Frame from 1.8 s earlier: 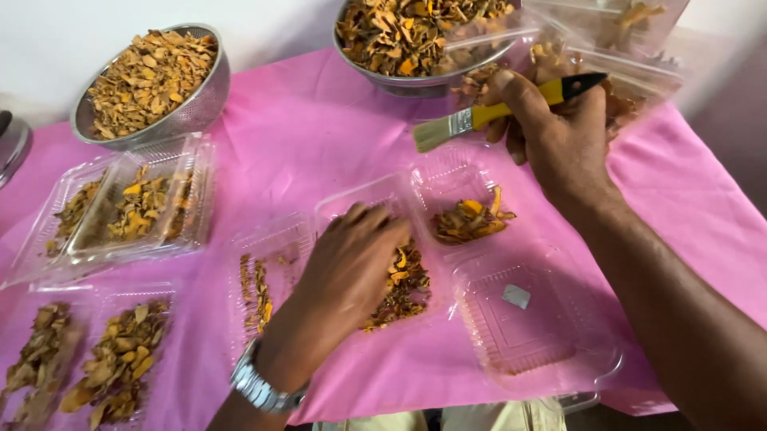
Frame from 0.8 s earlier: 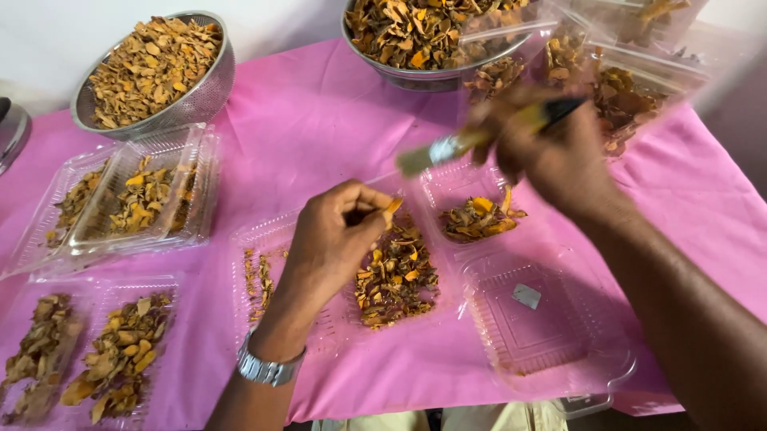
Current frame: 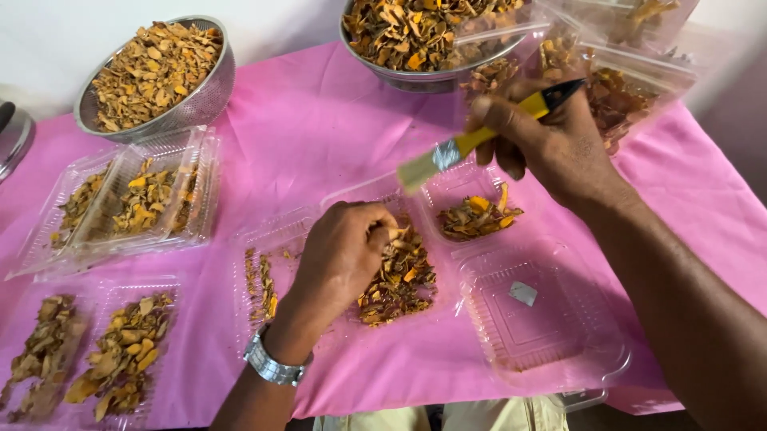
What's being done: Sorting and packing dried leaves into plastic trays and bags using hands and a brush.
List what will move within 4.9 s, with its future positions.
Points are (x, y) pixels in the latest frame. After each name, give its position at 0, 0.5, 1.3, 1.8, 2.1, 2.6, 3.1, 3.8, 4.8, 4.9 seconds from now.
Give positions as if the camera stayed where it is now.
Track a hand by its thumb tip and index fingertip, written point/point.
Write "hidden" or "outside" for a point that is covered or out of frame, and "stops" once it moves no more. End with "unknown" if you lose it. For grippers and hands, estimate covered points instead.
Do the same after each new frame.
yellow paintbrush with black tip: (491, 132) (487, 135) (501, 118) (472, 159) (476, 157) (522, 98) (513, 111) (484, 140) (504, 121) (485, 142)
pale dried leaf sliver: (397, 232) (399, 208) hidden hidden hidden hidden hidden hidden hidden hidden
tan dried leaf piece: hidden hidden (390, 241) (377, 219) (376, 213) (426, 195) hidden hidden hidden hidden
tan dried leaf piece: hidden hidden hidden hidden hidden hidden (405, 236) (393, 203) hidden hidden
left hand: (391, 234)/(396, 240) (394, 212)/(403, 203) (380, 234)/(396, 241) (378, 222)/(385, 213) (375, 215)/(379, 207) (430, 194)/(428, 195) (388, 233)/(395, 242) (383, 203)/(380, 203) (393, 250)/(397, 251) (389, 237)/(392, 231)
right hand: (478, 106)/(472, 134) (486, 116)/(478, 138) (486, 90)/(481, 123) (453, 145)/(454, 167) (457, 134)/(461, 164) (511, 65)/(500, 93) (497, 80)/(496, 117) (468, 116)/(468, 143) (491, 95)/(488, 122) (476, 117)/(474, 137)

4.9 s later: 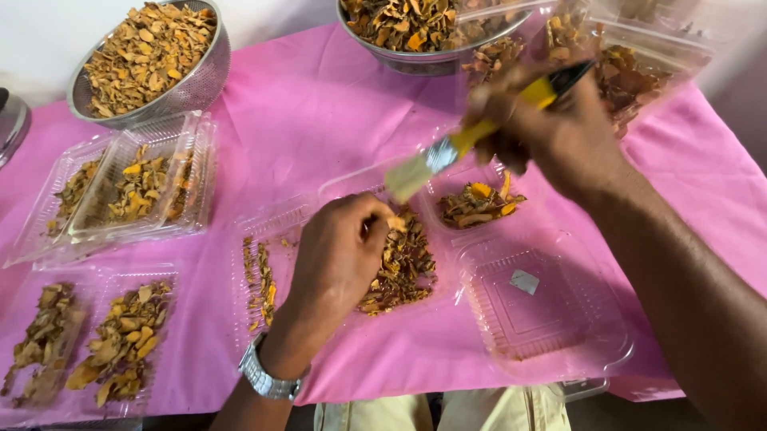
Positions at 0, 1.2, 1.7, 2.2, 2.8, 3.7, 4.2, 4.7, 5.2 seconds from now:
yellow paintbrush with black tip: (489, 126) (518, 97) (514, 99) (504, 107) (475, 153) (513, 96) (502, 109) (497, 115) (472, 153)
tan dried leaf piece: hidden hidden hidden (388, 222) (388, 192) hidden hidden hidden hidden
left hand: (389, 225)/(392, 219) (400, 242)/(400, 239) (386, 232)/(384, 248) (367, 229)/(383, 231) (389, 197)/(396, 181) (386, 229)/(395, 224) (393, 214)/(393, 220) (380, 237)/(378, 220) (388, 212)/(392, 205)
right hand: (480, 99)/(477, 121) (503, 65)/(502, 99) (499, 67)/(500, 100) (485, 77)/(488, 114) (458, 127)/(463, 152) (500, 65)/(497, 102) (481, 77)/(479, 113) (476, 84)/(476, 118) (456, 130)/(456, 154)

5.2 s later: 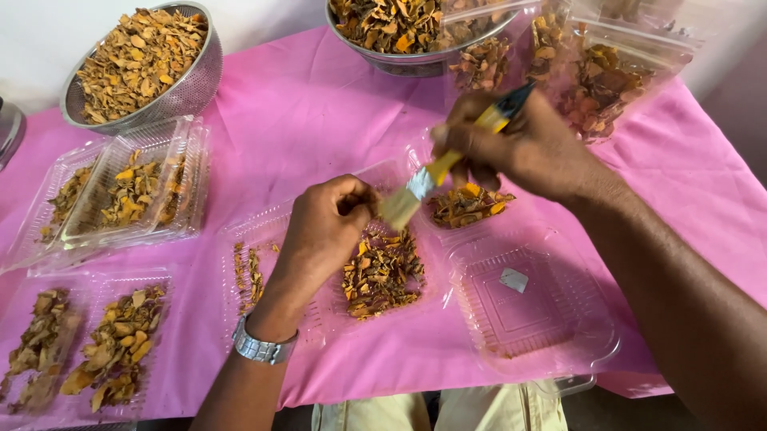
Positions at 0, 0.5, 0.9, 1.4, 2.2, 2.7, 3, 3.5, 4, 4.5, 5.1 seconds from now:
yellow paintbrush with black tip: (459, 152) (509, 85) (501, 94) (492, 103) (456, 150) (459, 154) (466, 147) (461, 156) (507, 88) (500, 94) (479, 119)
yellow dried leaf piece: (375, 207) (412, 194) hidden hidden hidden hidden hidden hidden hidden hidden hidden
yellow dried leaf piece: hidden hidden hidden (369, 246) (377, 231) (374, 213) (369, 202) (368, 197) hidden hidden hidden
left hand: (379, 212)/(382, 206) (419, 195)/(410, 183) (380, 246)/(374, 241) (368, 254)/(363, 252) (381, 234)/(378, 227) (380, 217)/(373, 214) (366, 205)/(368, 199) (364, 201)/(363, 198) (444, 192)/(443, 206) (353, 258)/(363, 236) (369, 255)/(374, 241)
right hand: (442, 130)/(443, 153) (493, 52)/(493, 85) (487, 60)/(488, 100) (471, 73)/(476, 110) (441, 123)/(448, 152) (451, 122)/(450, 142) (442, 122)/(453, 148) (449, 125)/(453, 141) (496, 52)/(492, 88) (486, 59)/(490, 100) (457, 88)/(473, 126)

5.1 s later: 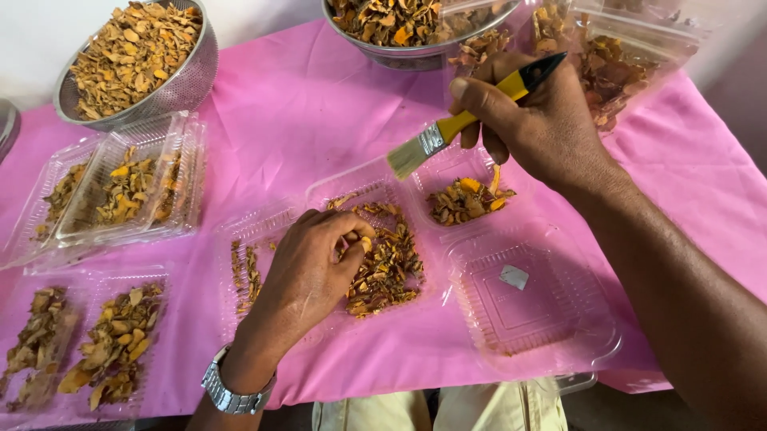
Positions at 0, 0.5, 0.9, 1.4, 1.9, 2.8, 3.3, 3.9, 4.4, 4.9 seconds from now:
yellow paintbrush with black tip: (477, 113) (437, 159) (435, 168) (494, 87) (504, 80) (492, 91) (490, 94) (464, 124) (438, 164) (499, 81)
orange dried leaf piece: (366, 243) (352, 223) (347, 218) (404, 202) hidden hidden hidden hidden hidden hidden
yellow dried leaf sliver: hidden hidden hidden hidden hidden hidden hidden (363, 247) (356, 228) hidden
left hand: (366, 251)/(372, 237) (357, 228)/(356, 226) (351, 222)/(356, 215) (405, 204)/(405, 195) (386, 268)/(388, 245) (335, 229)/(364, 210) (364, 265)/(378, 233) (366, 248)/(365, 247) (363, 231)/(362, 224) (419, 208)/(425, 203)
right hand: (454, 81)/(471, 120) (423, 144)/(427, 161) (421, 150)/(428, 168) (483, 63)/(477, 83) (489, 47)/(500, 88) (475, 61)/(480, 94) (471, 65)/(472, 96) (447, 101)/(448, 125) (426, 148)/(429, 163) (485, 51)/(495, 87)

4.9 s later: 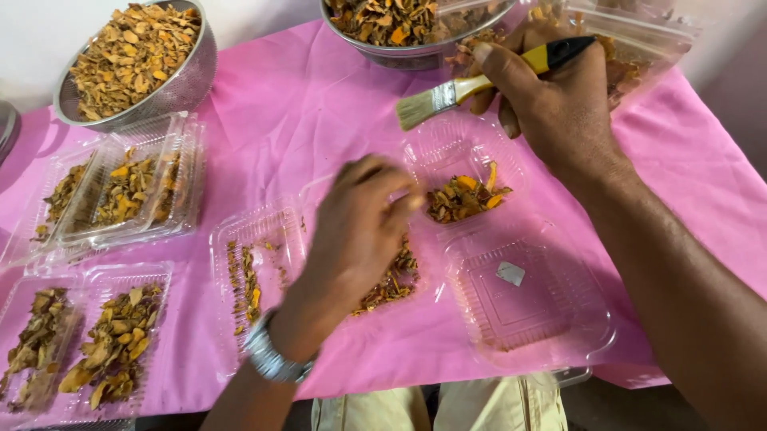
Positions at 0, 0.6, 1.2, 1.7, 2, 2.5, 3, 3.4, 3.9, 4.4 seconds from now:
yellow paintbrush with black tip: (494, 79) (490, 85) (439, 163) (496, 78) (493, 84) (486, 91) (483, 93) (457, 126) (434, 164) (494, 81)
orange dried leaf sliver: hidden hidden hidden hidden hidden hidden hidden (362, 248) (350, 225) (421, 187)
left hand: (416, 205)/(422, 200) (361, 248)/(384, 235) (372, 242)/(366, 237) (427, 202)/(423, 200) (397, 227)/(392, 238) (357, 282)/(357, 286) (357, 278)/(360, 281) (351, 249)/(370, 245) (352, 222)/(354, 218) (417, 195)/(416, 187)
right hand: (480, 49)/(490, 85) (474, 56)/(478, 90) (425, 142)/(430, 157) (480, 48)/(491, 80) (476, 54)/(487, 90) (467, 63)/(477, 99) (461, 64)/(470, 100) (434, 110)/(441, 132) (407, 145)/(420, 167) (474, 49)/(489, 87)

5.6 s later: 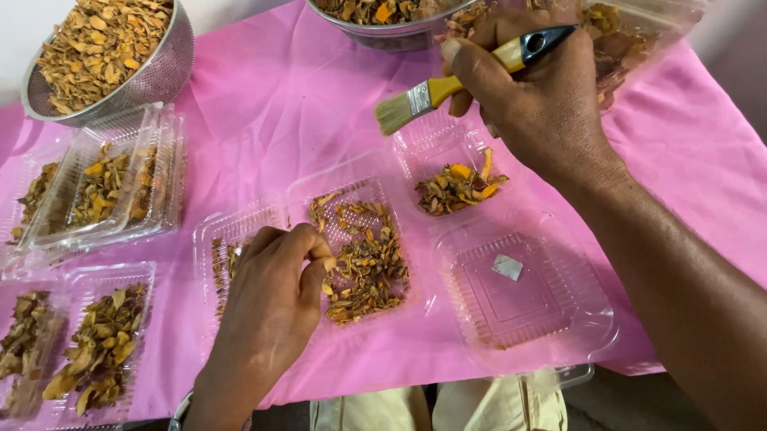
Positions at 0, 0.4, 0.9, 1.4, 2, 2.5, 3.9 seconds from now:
yellow paintbrush with black tip: (475, 77) (417, 182) (470, 74) (475, 74) (466, 83) (463, 85) (467, 80)
tan dried leaf piece: (328, 262) (339, 243) (415, 199) hidden hidden hidden hidden
left hand: (319, 273)/(322, 272) (339, 252)/(336, 250) (414, 207)/(411, 208) (362, 241)/(361, 230) (368, 274)/(370, 265) (408, 268)/(395, 239) (379, 213)/(379, 209)
right hand: (444, 42)/(452, 86) (389, 166)/(409, 182) (448, 40)/(447, 75) (451, 35)/(452, 75) (442, 46)/(455, 88) (438, 53)/(452, 89) (442, 52)/(444, 85)

